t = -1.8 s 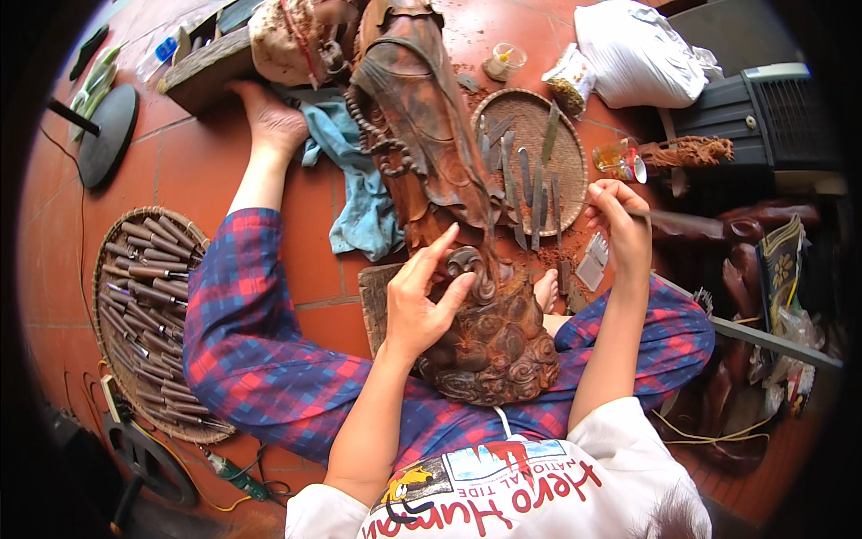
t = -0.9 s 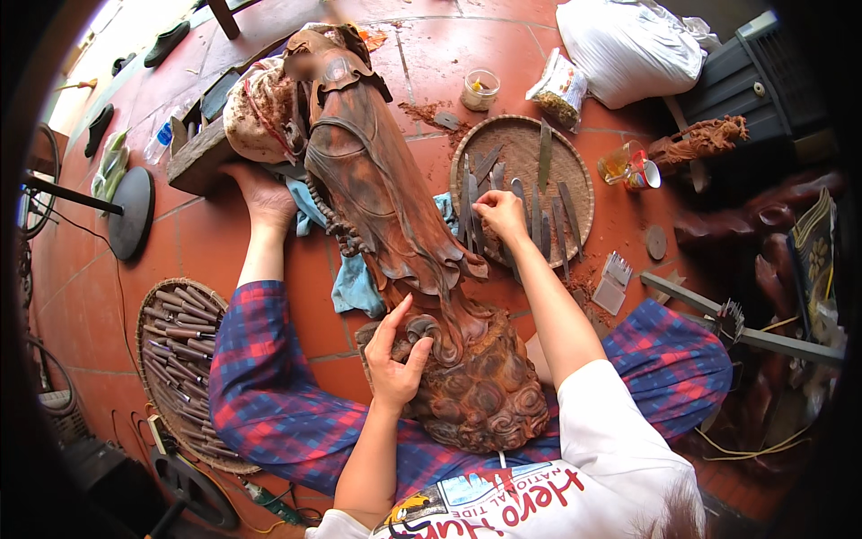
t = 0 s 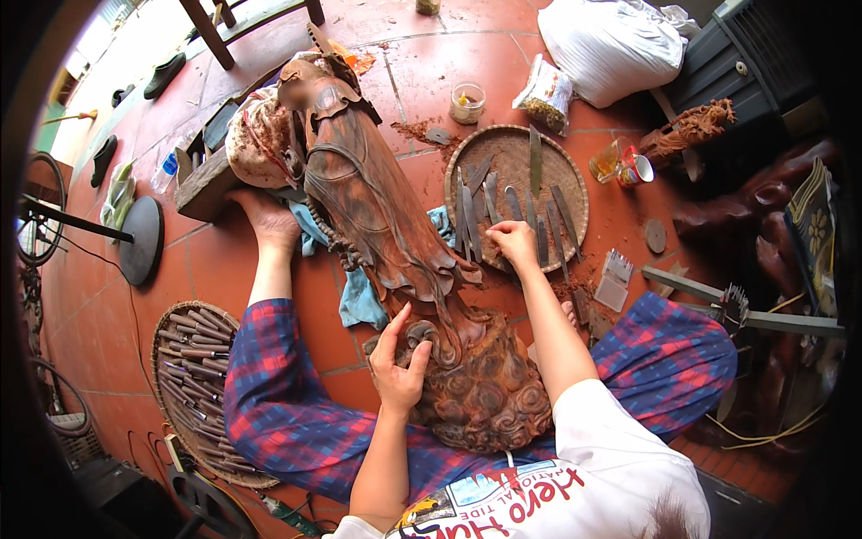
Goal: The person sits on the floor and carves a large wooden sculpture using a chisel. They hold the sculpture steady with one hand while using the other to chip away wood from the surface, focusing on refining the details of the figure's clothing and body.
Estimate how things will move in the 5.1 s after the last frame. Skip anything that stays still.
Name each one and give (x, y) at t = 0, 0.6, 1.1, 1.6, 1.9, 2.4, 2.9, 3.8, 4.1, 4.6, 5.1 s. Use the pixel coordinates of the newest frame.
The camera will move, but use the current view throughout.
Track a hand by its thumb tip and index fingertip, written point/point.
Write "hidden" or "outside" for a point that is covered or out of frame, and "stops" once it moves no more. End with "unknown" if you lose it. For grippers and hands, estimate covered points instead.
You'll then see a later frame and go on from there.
long narrow steel scraper blade: (459, 212) (459, 212) (567, 250) (495, 350) (481, 353) (487, 326) (485, 314) (495, 305) (488, 302) (490, 306) (488, 313)
left hand: (429, 342)/(406, 307) (434, 340)/(411, 306) (440, 336)/(407, 302) (454, 362)/(418, 316) (455, 351)/(423, 298) (468, 352)/(419, 285) stops
right hand: (487, 230)/(488, 230) (469, 221)/(475, 222) (569, 213)/(556, 238) (449, 324)/(465, 324) (439, 316)/(454, 317) (433, 291)/(456, 301) (439, 283)/(462, 295) (442, 280)/(464, 291) (441, 280)/(462, 291) stops

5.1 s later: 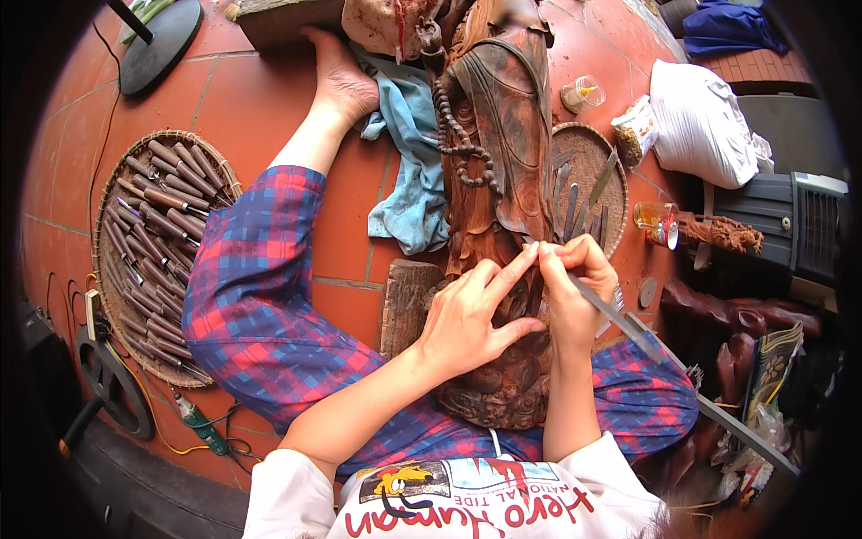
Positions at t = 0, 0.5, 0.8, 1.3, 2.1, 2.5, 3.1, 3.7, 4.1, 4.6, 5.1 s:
long narrow steel scraper blade: (598, 302) (589, 310) (595, 319) (615, 327) (541, 182) (541, 182) hidden hidden hidden hidden hidden
wide round-ended steel scraper blade: (548, 196) (548, 196) (548, 196) (548, 196) (548, 196) (560, 196) (633, 329) (554, 319) (557, 325) (543, 327) (552, 314)
left hand: (536, 331)/(532, 247) (533, 332)/(531, 248) (534, 339)/(528, 253) (529, 342)/(532, 261) (508, 325)/(498, 243) (516, 326)/(513, 245) (502, 293)/(500, 261) (510, 290)/(517, 259) (514, 298)/(523, 264) (510, 295)/(520, 263) (518, 301)/(525, 257)
right hand: (542, 251)/(562, 272) (538, 253)/(557, 272) (536, 256)/(558, 276) (560, 262)/(577, 280) (524, 201)/(526, 206) (544, 197)/(553, 198) (611, 291)/(613, 300) (524, 265)/(545, 275) (528, 268)/(546, 280) (521, 267)/(539, 281) (528, 258)/(546, 272)

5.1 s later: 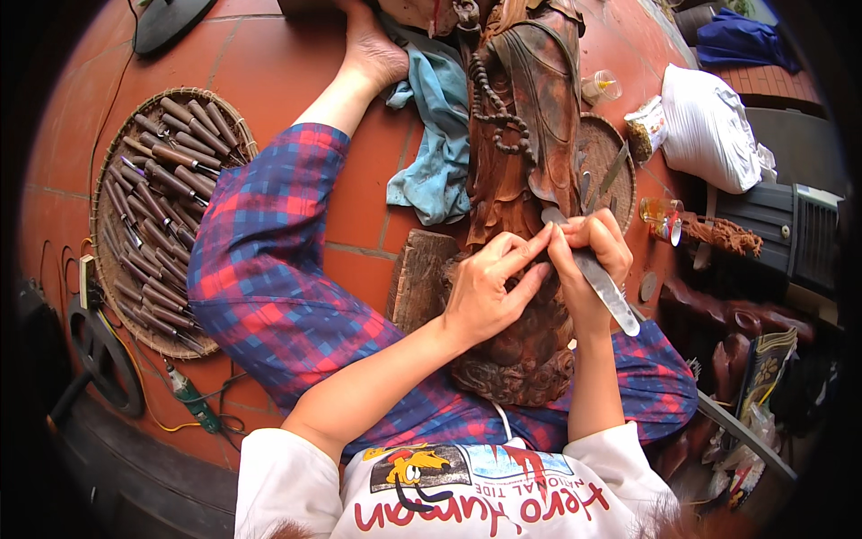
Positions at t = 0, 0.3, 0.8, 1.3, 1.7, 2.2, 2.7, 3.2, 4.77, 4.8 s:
wide round-ended steel scraper blade: (591, 271) (595, 276) (598, 273) (602, 273) (608, 249) (611, 252) (606, 257) (606, 263) (591, 288) (592, 283)
left hand: (541, 271)/(551, 226) (545, 277)/(554, 230) (544, 275)/(553, 228) (547, 280)/(555, 230) (551, 272)/(557, 218) (557, 278)/(564, 221) (555, 276)/(562, 221) (553, 281)/(562, 226) (544, 293)/(553, 239) (541, 289)/(550, 234)
right hand: (555, 227)/(571, 242) (556, 229)/(573, 245) (558, 228)/(575, 244) (562, 227)/(579, 249) (568, 216)/(582, 238) (577, 217)/(589, 239) (577, 217)/(588, 241) (577, 223)/(591, 245) (555, 241)/(569, 256) (553, 235)/(568, 250)

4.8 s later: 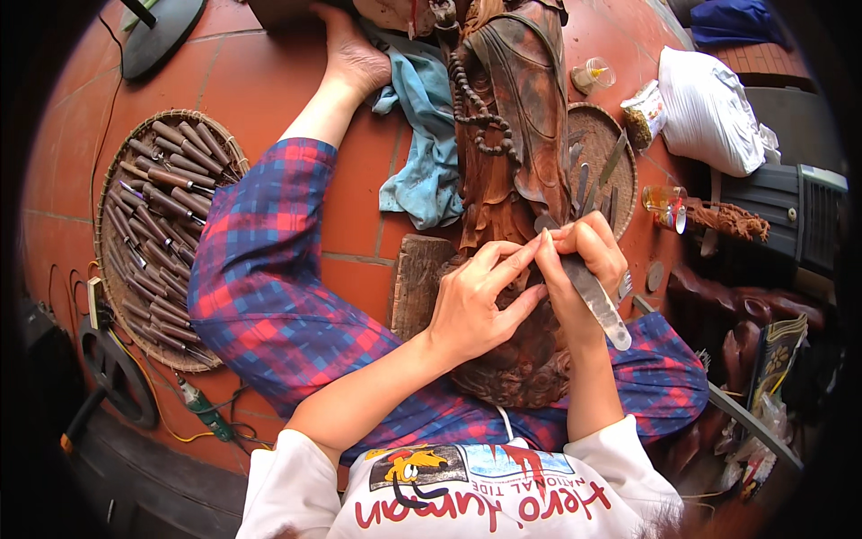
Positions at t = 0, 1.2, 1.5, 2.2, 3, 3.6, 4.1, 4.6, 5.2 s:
wide round-ended steel scraper blade: (585, 282) (587, 266) (591, 274) (586, 257) (630, 279) (614, 266) (603, 247) (598, 250) (609, 246)
left hand: (534, 288)/(539, 232) (540, 285)/(536, 226) (544, 291)/(540, 234) (540, 284)/(538, 222) (515, 245)/(511, 207) (535, 262)/(538, 226) (547, 289)/(547, 222) stops
right hand: (542, 233)/(558, 248) (540, 225)/(558, 236) (543, 230)/(560, 240) (541, 219)/(559, 235) (589, 230)/(607, 204) (573, 213)/(575, 220) (556, 208)/(565, 206) stops

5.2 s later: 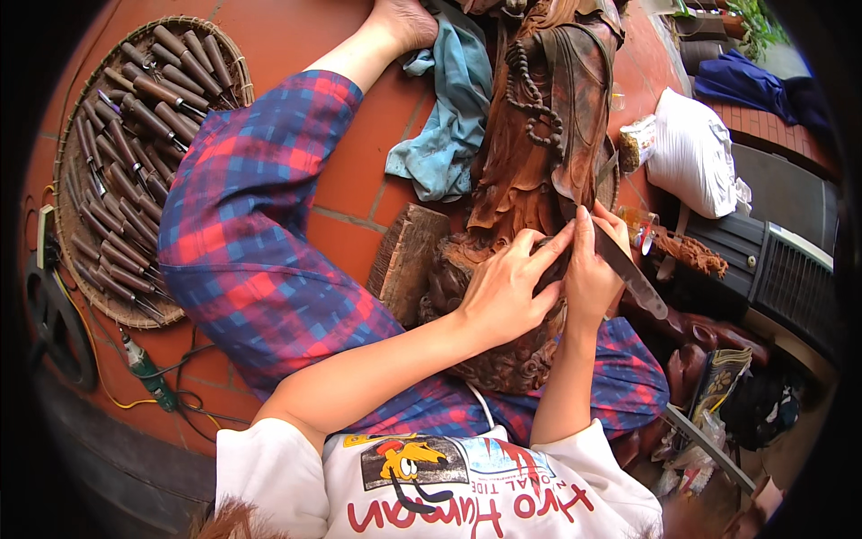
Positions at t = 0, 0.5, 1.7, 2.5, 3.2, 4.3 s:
wide round-ended steel scraper blade: (616, 256) (604, 258) (610, 266) (605, 258) (627, 283) (596, 274)
left hand: (553, 285)/(571, 221) (551, 285)/(568, 222) (550, 284)/(564, 226) (550, 282)/(566, 222) (549, 281)/(567, 233) (551, 267)/(571, 219)
right hand: (580, 212)/(581, 215) (576, 214)/(579, 216) (577, 219)/(580, 218) (574, 212)/(578, 215) (593, 230)/(593, 232) (570, 232)/(578, 248)

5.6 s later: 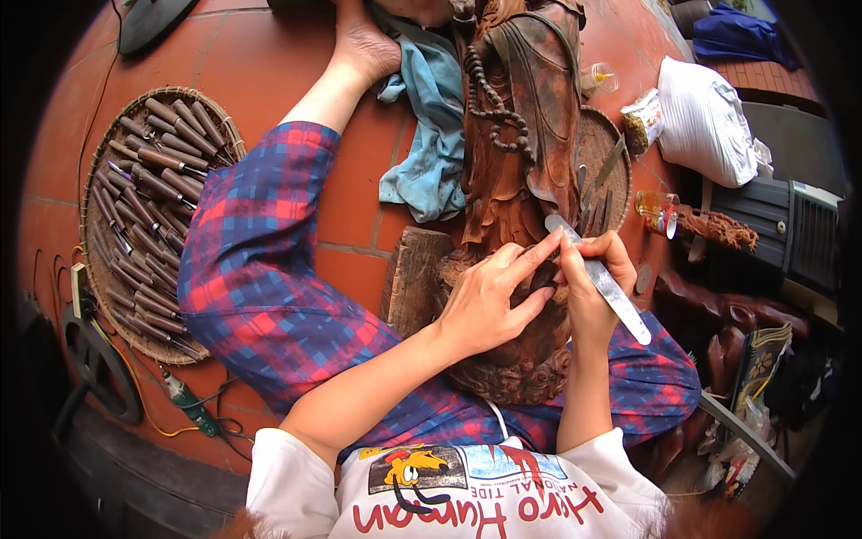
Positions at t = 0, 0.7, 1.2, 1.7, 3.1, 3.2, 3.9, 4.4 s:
wide round-ended steel scraper blade: (598, 278) (584, 265) (573, 270) (572, 279) (588, 273) (590, 280) (593, 289) (589, 291)
left hand: (541, 287)/(554, 223) (538, 278)/(548, 210) (535, 279)/(543, 212) (529, 281)/(542, 221) (536, 277)/(551, 225) (536, 278)/(551, 225) (504, 259)/(507, 247) (502, 262)/(501, 249)
right hand: (563, 233)/(576, 250) (549, 223)/(565, 242) (543, 227)/(563, 244) (540, 237)/(561, 247) (553, 236)/(570, 250) (556, 236)/(570, 252) (561, 263)/(580, 247) (549, 253)/(564, 248)

